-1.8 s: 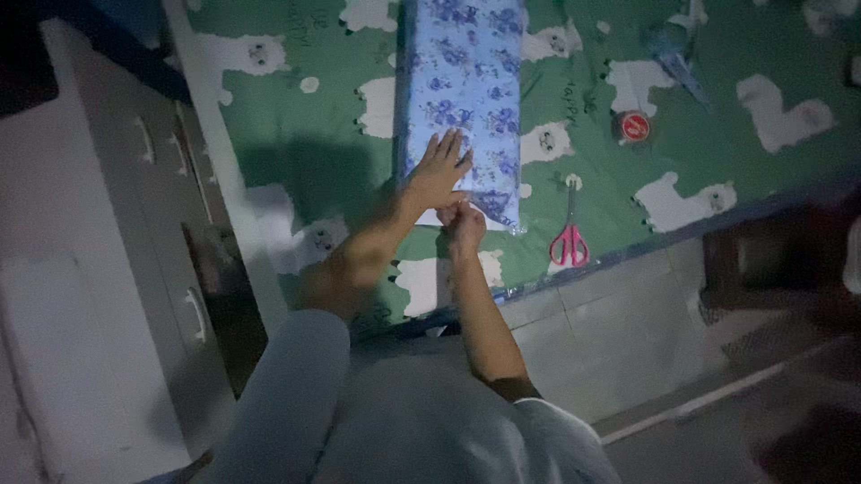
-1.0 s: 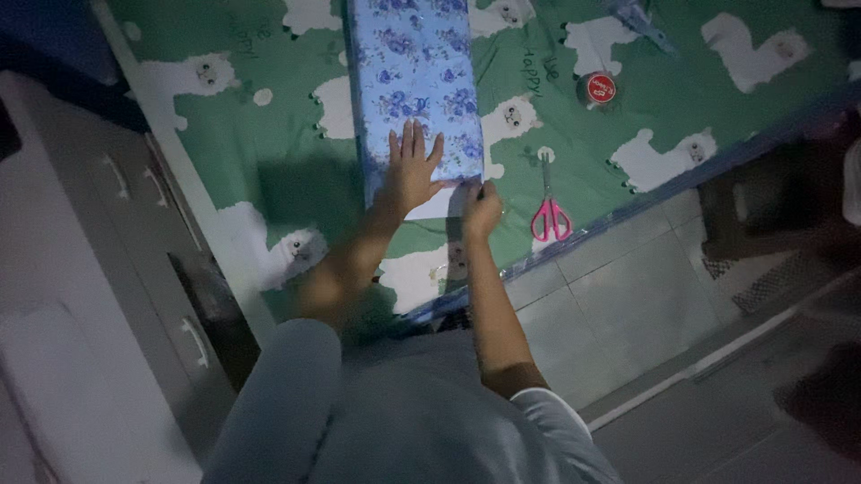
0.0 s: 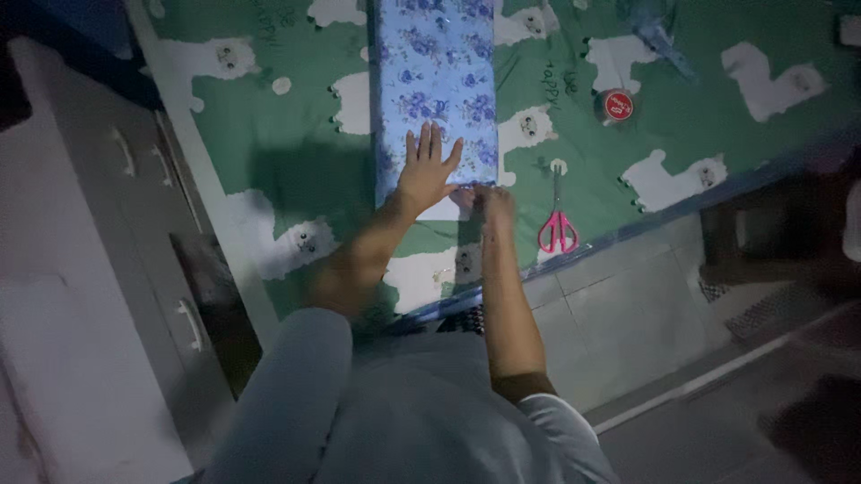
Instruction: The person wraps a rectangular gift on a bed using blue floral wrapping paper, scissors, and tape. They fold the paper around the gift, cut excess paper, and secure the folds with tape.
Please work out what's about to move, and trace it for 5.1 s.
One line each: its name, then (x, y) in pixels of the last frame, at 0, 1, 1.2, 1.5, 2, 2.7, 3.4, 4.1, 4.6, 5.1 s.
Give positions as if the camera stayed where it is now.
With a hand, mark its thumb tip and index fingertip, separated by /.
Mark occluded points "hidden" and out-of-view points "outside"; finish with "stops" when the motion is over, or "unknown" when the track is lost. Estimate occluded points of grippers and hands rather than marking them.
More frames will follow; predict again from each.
left hand: (453, 188)/(459, 139) (461, 189)/(463, 141) (462, 191)/(465, 142) (460, 190)/(463, 142) (463, 184)/(460, 135) (463, 185)/(461, 136) (460, 187)/(456, 135) (462, 185)/(458, 138) (464, 192)/(449, 134) (438, 179)/(446, 139)
right hand: (478, 181)/(478, 185) (488, 194)/(495, 177) (488, 186)/(491, 155) (485, 187)/(487, 156) (483, 186)/(518, 157) (481, 195)/(492, 183) (490, 192)/(501, 178) (501, 181)/(488, 157) (474, 182)/(468, 154) (469, 182)/(468, 160)

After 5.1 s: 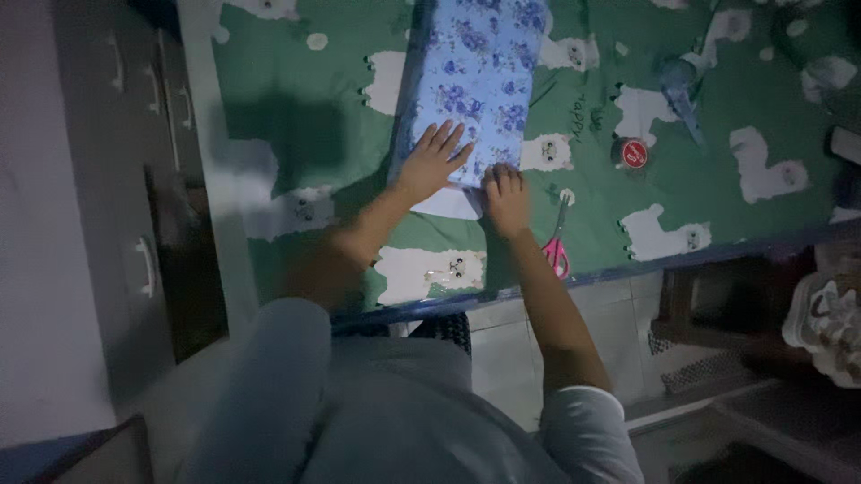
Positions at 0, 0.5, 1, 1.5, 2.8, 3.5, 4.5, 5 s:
gift in blue floral wrapping paper: (475, 86) (470, 82) (469, 68) (466, 68) (470, 62) (472, 72) (474, 75) (468, 83)
left hand: (450, 179)/(470, 142) (453, 185)/(458, 128) (402, 184)/(393, 140) (413, 186)/(398, 157) (417, 173)/(402, 171) (413, 175)/(421, 160) (412, 178)/(424, 176) (428, 185)/(449, 156)
right hand: (480, 190)/(486, 168) (476, 196)/(453, 177) (478, 185)/(450, 176) (473, 179)/(444, 167) (474, 189)/(447, 174) (471, 197)/(445, 179) (466, 197)/(443, 180) (459, 196)/(440, 182)

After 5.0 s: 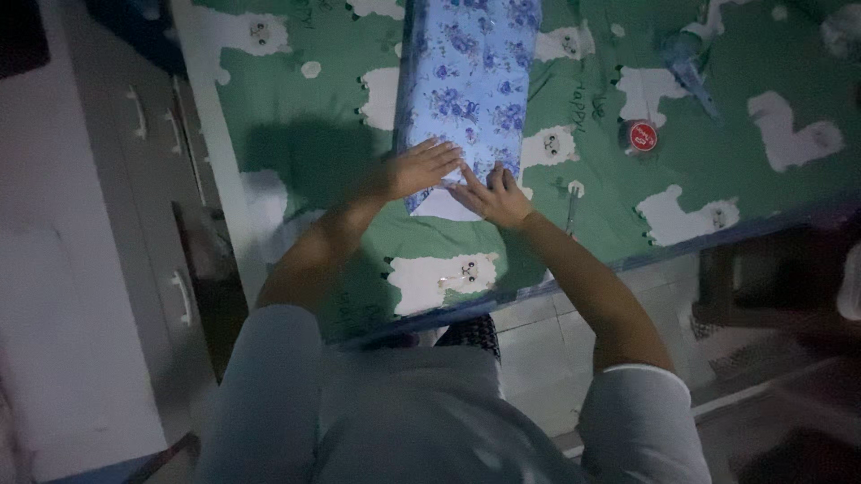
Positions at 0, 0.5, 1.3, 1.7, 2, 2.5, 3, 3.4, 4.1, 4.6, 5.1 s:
gift in blue floral wrapping paper: (470, 83) (467, 84) (465, 100) (468, 85) stops
pink-handled scissors: (569, 231) (569, 236) (569, 243) (572, 256) (561, 319) (599, 318) (605, 258) (610, 210) (614, 93) (606, 102) (571, 217)
piece of clear tape: hidden hidden (524, 234) (524, 234) (526, 231) (530, 225) (536, 217) (524, 209) (473, 164) (513, 179) (470, 189)
left hand: (441, 188)/(458, 158) (435, 178)/(460, 168) (447, 184)/(468, 167) (471, 223)/(481, 196) (529, 233)/(531, 221) (524, 218)/(530, 204) (531, 214)/(520, 197) (498, 210)/(487, 177) (434, 204)/(401, 117) (472, 184)/(477, 164) (459, 206)/(469, 164)
right hand: (472, 195)/(452, 184) (474, 191)/(530, 163) (567, 250)/(580, 245) (569, 273)/(583, 262) (562, 334)/(574, 316) (603, 339)/(617, 319) (600, 289)/(616, 260) (568, 267)/(618, 220) (524, 185)/(642, 114) (543, 217)/(627, 120) (539, 325)/(583, 223)

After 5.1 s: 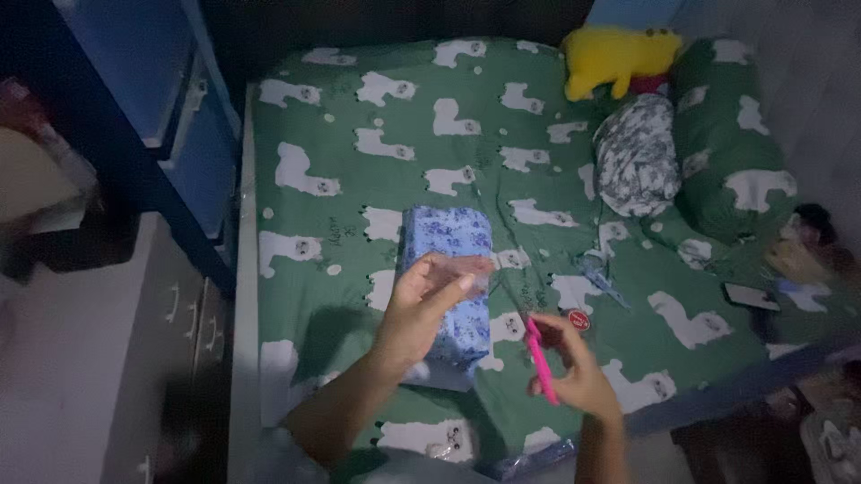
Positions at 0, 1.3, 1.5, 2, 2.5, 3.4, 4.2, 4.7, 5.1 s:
pink-handled scissors: (531, 331) (566, 346) (566, 343) (569, 338) (573, 337) (578, 348) (586, 359) (565, 307) (562, 326)
piece of clear tape: (470, 270) (494, 301) (494, 301) (494, 299) (497, 297) (504, 313) (479, 286) (517, 324) (519, 334)
left hand: (466, 279)/(467, 263) (486, 317)/(491, 301) (487, 316)/(489, 303) (492, 309)/(495, 300) (490, 307)/(494, 301) (489, 319)/(495, 314) (473, 295)/(475, 276) (480, 324)/(506, 310) (491, 332)/(485, 300)
right hand: (524, 391)/(534, 317) (583, 406)/(568, 334) (586, 384)/(572, 328) (589, 365)/(584, 328) (588, 364)/(582, 328) (595, 377)/(590, 337) (592, 399)/(591, 335) (536, 334)/(567, 300) (536, 344)/(565, 321)

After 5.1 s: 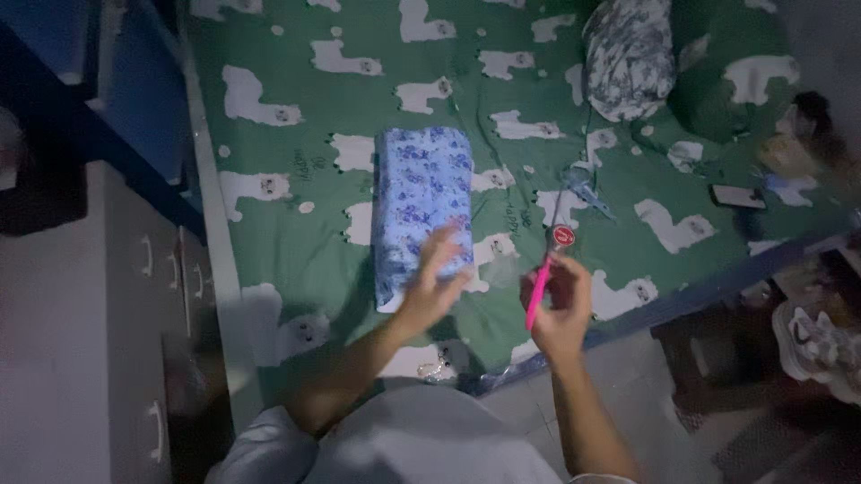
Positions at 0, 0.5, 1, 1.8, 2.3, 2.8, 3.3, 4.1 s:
pink-handled scissors: (548, 263) (520, 291) (518, 293) (513, 313) (527, 315) (534, 326) stops
piece of clear tape: (503, 274) (488, 266) (482, 267) (467, 246) (433, 264) (440, 274) (441, 284) (475, 293)
left hand: (474, 275)/(466, 242) (477, 261)/(468, 232) (471, 252)/(465, 236) (447, 245)/(458, 246) (410, 252)/(433, 257) (402, 262)/(430, 273) (421, 276)/(439, 282) (418, 282)/(434, 265)
right hand: (521, 283)/(551, 258) (526, 312)/(526, 281) (521, 314)/(519, 285) (503, 306)/(510, 295) (520, 316)/(531, 311) (463, 284)/(461, 271) (452, 285)/(453, 283) (440, 292)/(468, 282)

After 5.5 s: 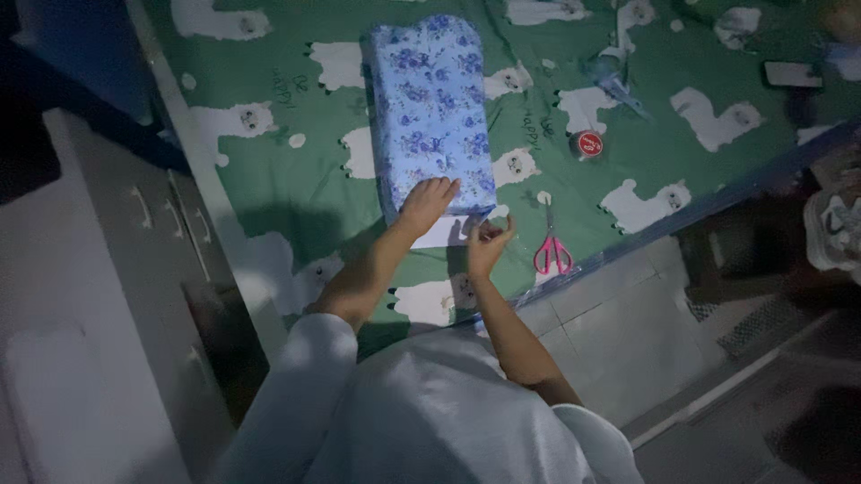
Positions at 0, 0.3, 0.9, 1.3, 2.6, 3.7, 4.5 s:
left hand: (440, 200)/(454, 179) (439, 203)/(462, 182) (443, 206)/(462, 182) (452, 204)/(461, 183) (458, 207)/(460, 182) (418, 210)/(425, 191) (424, 156)/(412, 131)
right hand: (475, 226)/(508, 214) (474, 220)/(505, 208) (475, 221)/(509, 207) (464, 222)/(506, 213) (477, 218)/(487, 189) (463, 210)/(476, 179) (463, 211)/(474, 180)

